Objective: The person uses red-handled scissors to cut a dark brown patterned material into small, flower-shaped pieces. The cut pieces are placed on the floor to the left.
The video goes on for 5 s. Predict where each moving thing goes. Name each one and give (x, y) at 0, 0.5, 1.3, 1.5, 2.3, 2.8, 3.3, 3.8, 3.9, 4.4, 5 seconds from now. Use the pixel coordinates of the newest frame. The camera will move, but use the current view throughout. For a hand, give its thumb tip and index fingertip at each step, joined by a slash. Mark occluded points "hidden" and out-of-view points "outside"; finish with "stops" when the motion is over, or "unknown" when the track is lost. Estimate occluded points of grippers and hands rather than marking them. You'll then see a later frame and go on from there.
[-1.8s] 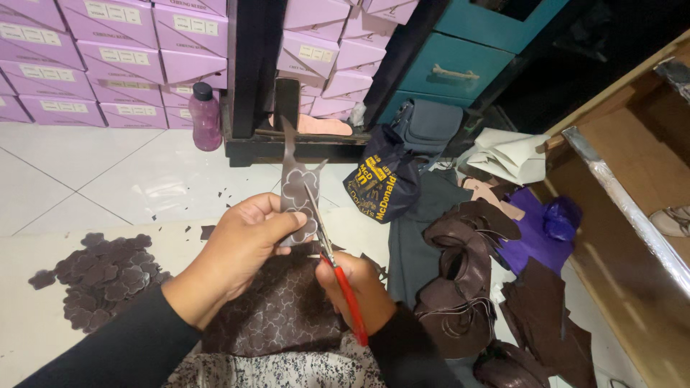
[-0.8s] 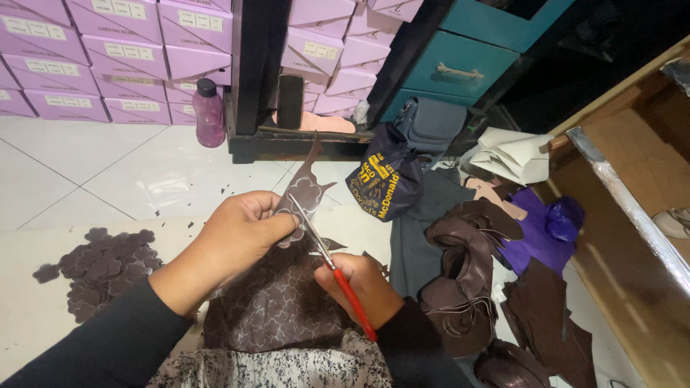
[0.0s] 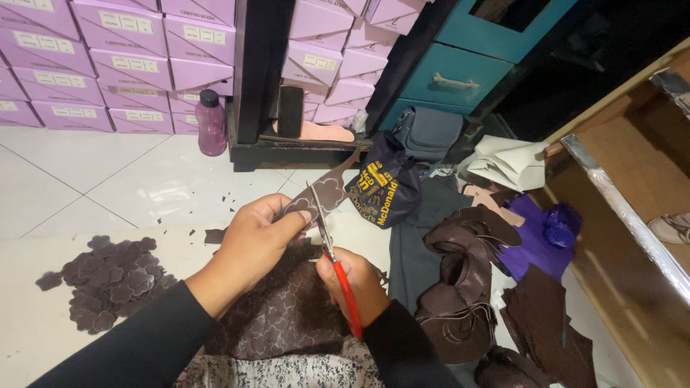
red-handled scissors: (330, 250) (323, 233) (310, 225) (308, 228) (308, 226) (311, 224) (308, 232) (306, 235) (303, 233) (307, 233) (312, 231)
brown flower-shaped piece: (302, 212) (293, 182) (275, 176) (278, 180) (277, 172) (272, 175) (265, 180) (262, 182) (265, 186) (267, 188) (275, 191)
brown patterned strip with pointed tail: (329, 189) (335, 178) (317, 172) (323, 180) (318, 170) (313, 172) (300, 179) (299, 183) (304, 188) (305, 188) (319, 193)
left hand: (307, 214)/(309, 222) (301, 187)/(305, 184) (284, 181)/(292, 178) (286, 186)/(294, 183) (284, 176)/(294, 173) (281, 178)/(291, 174) (271, 184)/(284, 182) (269, 188)/(281, 189) (274, 192)/(282, 196) (276, 194)/(286, 199) (283, 194)/(281, 190)
right hand: (321, 260)/(326, 280) (312, 244)/(315, 264) (297, 236)/(306, 262) (299, 244)/(293, 260) (299, 237)/(296, 255) (302, 239)/(313, 260) (300, 247)/(309, 264) (299, 250)/(311, 270) (301, 251)/(302, 267) (305, 249)/(314, 271) (308, 244)/(306, 263)

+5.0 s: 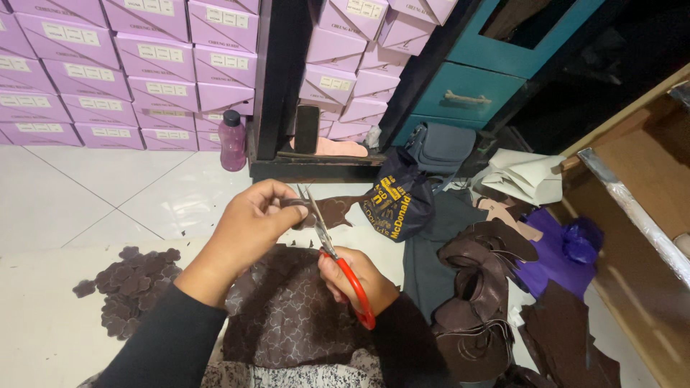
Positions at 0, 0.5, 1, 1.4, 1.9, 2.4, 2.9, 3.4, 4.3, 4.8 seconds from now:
brown flower-shaped piece: (294, 208) (309, 212) (311, 210) (310, 209) (304, 208) (291, 208) (293, 199) (297, 204) (290, 200) (290, 198)
brown patterned strip with pointed tail: (334, 210) (343, 201) (341, 193) (339, 191) (334, 195) (324, 199) (330, 201) (332, 206) (331, 205) (327, 210)
left hand: (301, 211)/(300, 207) (311, 209)/(311, 206) (309, 205)/(304, 209) (307, 206)/(301, 211) (300, 200)/(294, 203) (298, 203)/(291, 206) (304, 201)/(312, 194) (307, 207)/(313, 202) (300, 204)/(306, 199) (299, 200)/(301, 200)
right hand: (324, 258)/(322, 275) (329, 256)/(325, 271) (328, 250)/(324, 270) (322, 250)/(322, 269) (319, 253)/(325, 274) (321, 257)/(328, 279) (311, 255)/(308, 274) (315, 256)/(315, 274) (316, 257)/(321, 280) (310, 262)/(310, 284)

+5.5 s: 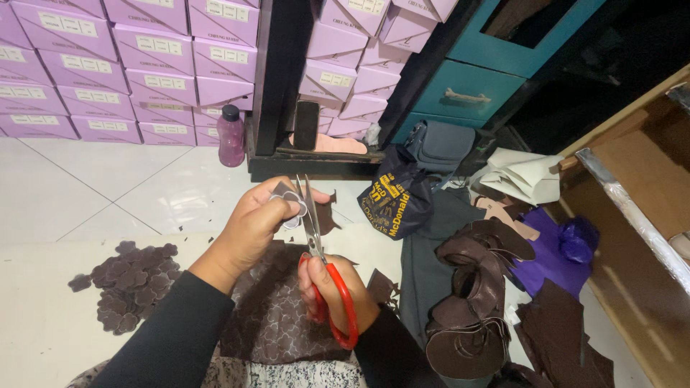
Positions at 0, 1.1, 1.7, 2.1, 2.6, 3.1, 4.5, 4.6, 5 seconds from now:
red-handled scissors: (318, 248) (321, 246) (363, 239) (387, 222) (388, 222) (348, 230) (338, 232) stops
brown flower-shaped piece: (289, 203) (277, 203) (314, 244) (342, 233) (344, 227) (319, 209) (307, 196) (308, 197) (314, 210)
brown patterned strip with pointed tail: (325, 216) (324, 219) (331, 244) (334, 258) (316, 253) (305, 236) (295, 226) (296, 227) (293, 241)
left hand: (295, 203)/(315, 197) (287, 208)/(301, 204) (324, 259)/(314, 253) (326, 251)/(320, 243) (325, 220)/(328, 232) (316, 208)/(316, 209) (308, 202)/(309, 190) (307, 201)/(309, 195) (311, 207)/(318, 212)
right hand: (316, 257)/(311, 290) (317, 260)/(321, 289) (332, 243)/(344, 235) (354, 234)/(366, 233) (355, 234)/(366, 233) (330, 254)/(338, 254) (325, 248)/(331, 227) (326, 248)/(331, 227) (334, 250)/(318, 253)

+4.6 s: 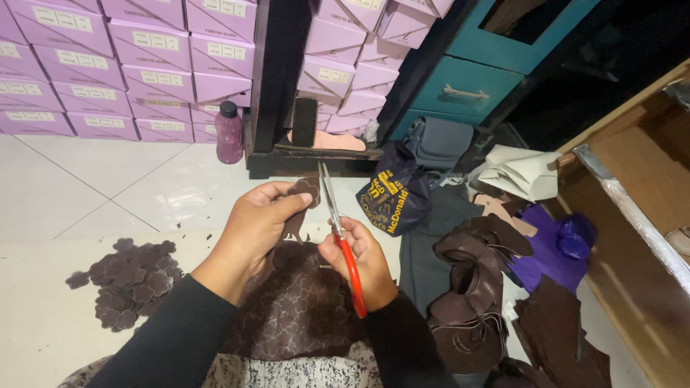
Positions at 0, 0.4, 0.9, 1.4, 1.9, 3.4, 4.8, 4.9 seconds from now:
red-handled scissors: (336, 226) (341, 229) (333, 236) (345, 221) (359, 211) (366, 215) (323, 233) (323, 235)
brown flower-shaped piece: (306, 192) (312, 205) (331, 229) (324, 198) (325, 200) (325, 208) (298, 196) (295, 197)
brown patterned strip with pointed tail: (294, 222) (292, 236) (308, 253) (301, 228) (301, 237) hidden hidden hidden
left hand: (306, 196)/(307, 190) (309, 202)/(317, 208) (328, 224)/(333, 229) (314, 198)/(323, 198) (316, 211)/(324, 199) (325, 208)/(328, 209) (300, 189)/(297, 200) (298, 191)/(297, 200)
right hand: (325, 243)/(330, 222) (332, 245)/(316, 248) (329, 253)/(310, 258) (333, 250)/(326, 247) (341, 234)/(341, 229) (344, 230)/(344, 233) (318, 245)/(323, 273) (320, 247)/(323, 275)

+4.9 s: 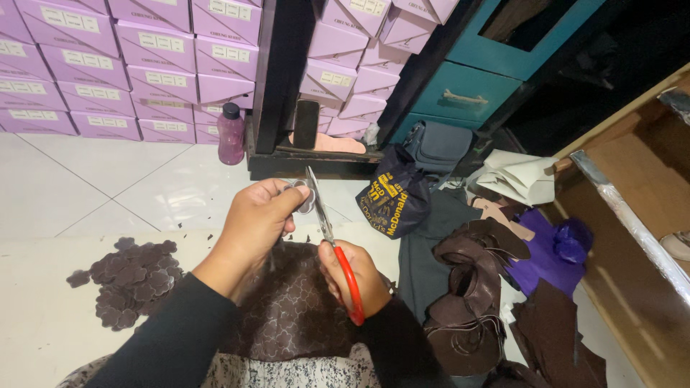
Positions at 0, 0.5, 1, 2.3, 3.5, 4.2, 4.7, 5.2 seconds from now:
brown flower-shaped piece: (302, 196) (302, 202) (304, 202) (294, 206) (302, 210) (317, 206) (315, 203) (296, 207)
left hand: (305, 190)/(304, 199) (304, 198)/(306, 202) (306, 201)/(308, 208) (298, 203)/(296, 212) (308, 209)/(307, 217) (318, 202)/(319, 204) (316, 199)/(315, 200) (301, 203)/(300, 205)
right hand: (325, 245)/(328, 272) (322, 250)/(326, 270) (327, 251)/(325, 268) (324, 261)/(331, 278) (329, 256)/(329, 272) (328, 248)/(329, 266) (326, 245)/(331, 270) (325, 254)/(332, 277)

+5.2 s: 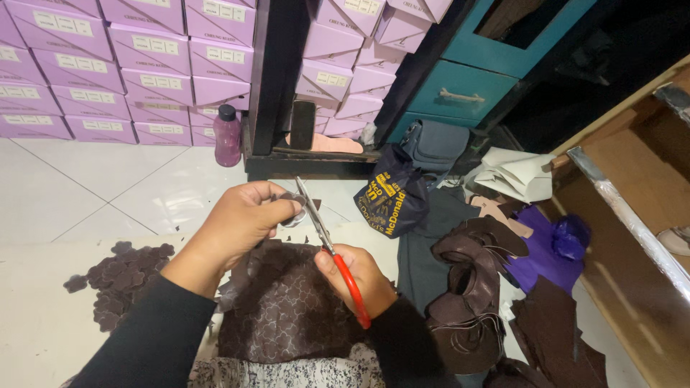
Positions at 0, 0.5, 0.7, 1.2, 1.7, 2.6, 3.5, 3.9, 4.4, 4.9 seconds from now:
red-handled scissors: (328, 242) (361, 226) (371, 223) (349, 224) (322, 237) (323, 237) (322, 237) (320, 236) (336, 226) (335, 237)
brown flower-shaped piece: (292, 209) (313, 207) (323, 211) (318, 209) (298, 195) (297, 194) (295, 195) (295, 195) (294, 192) hidden
left hand: (297, 205)/(296, 207) (307, 206)/(312, 208) (317, 213)/(321, 214) (321, 214)/(323, 217) (303, 199)/(302, 209) (302, 198)/(302, 209) (300, 196)/(298, 207) (300, 196)/(298, 207) (298, 195)/(299, 199) (177, 217)/(166, 239)
right hand: (321, 256)/(329, 279) (333, 240)/(329, 253) (337, 236)/(341, 238) (332, 244)/(334, 249) (317, 250)/(313, 268) (317, 247)/(320, 273) (314, 247)/(316, 271) (315, 245)/(316, 272) (335, 232)/(322, 259) (323, 248)/(333, 268)

